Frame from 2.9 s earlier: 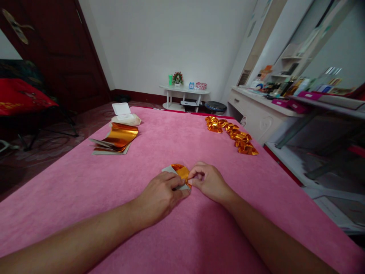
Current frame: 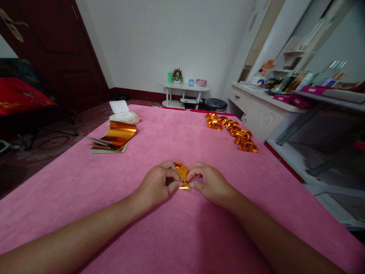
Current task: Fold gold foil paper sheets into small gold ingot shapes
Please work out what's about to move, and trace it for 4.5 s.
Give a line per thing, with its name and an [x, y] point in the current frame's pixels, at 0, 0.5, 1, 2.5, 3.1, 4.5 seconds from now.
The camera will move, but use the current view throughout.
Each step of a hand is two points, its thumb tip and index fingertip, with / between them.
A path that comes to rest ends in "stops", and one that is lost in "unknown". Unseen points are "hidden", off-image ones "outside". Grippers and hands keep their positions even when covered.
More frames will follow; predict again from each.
partly folded gold foil paper: [182, 176] [182, 176] [183, 176] [183, 176] [181, 176] [190, 182]
left hand: [182, 182]/[184, 186] [184, 183]/[182, 184] [185, 183]/[188, 181] [182, 182]/[188, 183] [178, 186]/[186, 185] [167, 190]/[188, 189]
right hand: [192, 183]/[187, 182] [192, 182]/[187, 182] [192, 183]/[187, 182] [198, 189]/[187, 191] [198, 202]/[183, 196] [209, 185]/[200, 187]

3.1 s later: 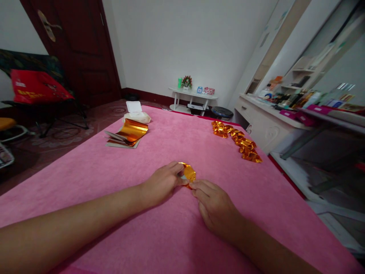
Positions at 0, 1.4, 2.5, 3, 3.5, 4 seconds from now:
partly folded gold foil paper: [188, 175] [196, 181] [196, 179] [195, 175] [192, 178] [191, 176]
left hand: [185, 184]/[191, 184] [175, 186]/[194, 187] [193, 179]/[205, 176] [189, 179]/[203, 175] [189, 179]/[203, 177] [192, 182]/[203, 179]
right hand: [202, 200]/[189, 193] [213, 187]/[205, 187] [202, 190]/[195, 183] [197, 184]/[192, 186] [198, 180]/[197, 183] [198, 179]/[198, 183]

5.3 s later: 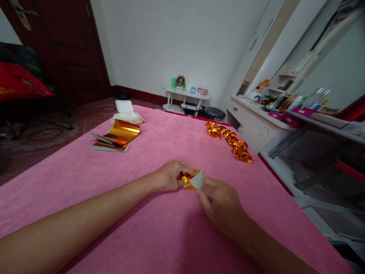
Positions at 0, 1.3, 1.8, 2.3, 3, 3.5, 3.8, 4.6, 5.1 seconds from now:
partly folded gold foil paper: [193, 180] [199, 190] [202, 192] [197, 189] stops
left hand: [188, 186]/[197, 180] [191, 189]/[206, 196] [193, 193]/[211, 199] [189, 184]/[197, 184] [191, 196]/[195, 197] [195, 201]/[201, 200] [193, 204]/[204, 202] [199, 205]/[202, 204] [197, 206]/[205, 203]
right hand: [200, 189]/[200, 196] [209, 188]/[211, 191] [214, 196]/[210, 192] [213, 195]/[209, 199] [212, 196]/[208, 199] [210, 196]/[207, 194] stops

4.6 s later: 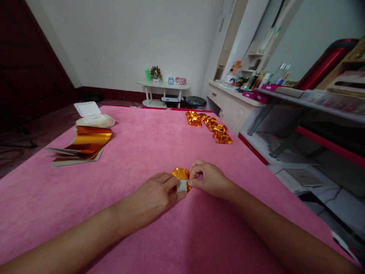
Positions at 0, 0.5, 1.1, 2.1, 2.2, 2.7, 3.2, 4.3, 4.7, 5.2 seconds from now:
partly folded gold foil paper: [182, 180] [182, 180] [182, 179] [181, 173] [178, 161] [162, 161] [162, 164] stops
left hand: [181, 196]/[185, 194] [179, 198]/[188, 192] [175, 195]/[189, 190] [171, 185]/[182, 181] [162, 171]/[167, 164] [164, 167]/[167, 170] [166, 176]/[169, 175] [166, 176]/[168, 178] [167, 177]/[168, 177] [166, 178]/[166, 178]
right hand: [191, 182]/[191, 183] [192, 182]/[192, 183] [192, 182]/[193, 183] [185, 173]/[187, 173] [183, 166]/[184, 166] [171, 165]/[169, 172] [173, 169]/[176, 183] [168, 174]/[173, 185] [166, 175]/[170, 180] [164, 181]/[168, 185]

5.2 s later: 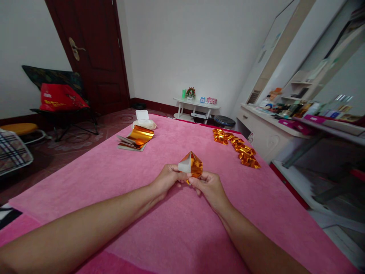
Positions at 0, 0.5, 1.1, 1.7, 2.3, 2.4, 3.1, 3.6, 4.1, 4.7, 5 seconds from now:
partly folded gold foil paper: [191, 167] [194, 166] [187, 164] [190, 164] [192, 176] [190, 174] [189, 174] [189, 173] [186, 168] [188, 178] [193, 170]
left hand: [193, 175]/[191, 177] [190, 166]/[194, 178] [193, 168]/[191, 172] [195, 170]/[194, 176] [190, 173]/[187, 177] [189, 171]/[186, 174] [188, 171]/[184, 175] [188, 171]/[183, 176] [185, 167]/[181, 174] [189, 172]/[185, 176] [192, 163]/[186, 151]
right hand: [191, 178]/[192, 183] [194, 176]/[195, 182] [196, 172]/[195, 183] [196, 168]/[195, 174] [200, 171]/[197, 175] [200, 173]/[196, 169] [196, 175]/[196, 172] [198, 172]/[197, 173] [203, 174]/[201, 168] [194, 178]/[194, 170] [197, 173]/[200, 172]

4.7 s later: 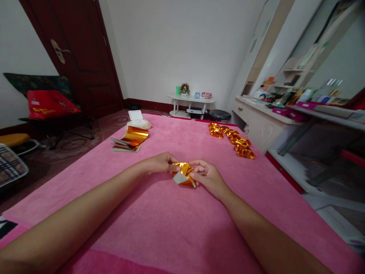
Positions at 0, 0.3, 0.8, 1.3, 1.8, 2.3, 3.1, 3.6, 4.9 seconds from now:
partly folded gold foil paper: [184, 174] [189, 166] [188, 163] [188, 163] [187, 163] [187, 169] stops
left hand: [184, 169]/[181, 173] [187, 159]/[181, 148] [189, 167]/[190, 158] [190, 170]/[190, 165] [189, 169]/[188, 163] [179, 171]/[187, 159] [172, 182]/[186, 180] [178, 184]/[186, 184] unknown
right hand: [190, 173]/[190, 166] [193, 168]/[195, 167] [191, 169]/[196, 165] [191, 169]/[196, 165] [193, 170]/[198, 155] [190, 177]/[187, 178] [190, 181]/[188, 183] [189, 178]/[188, 181] [190, 178]/[190, 175]

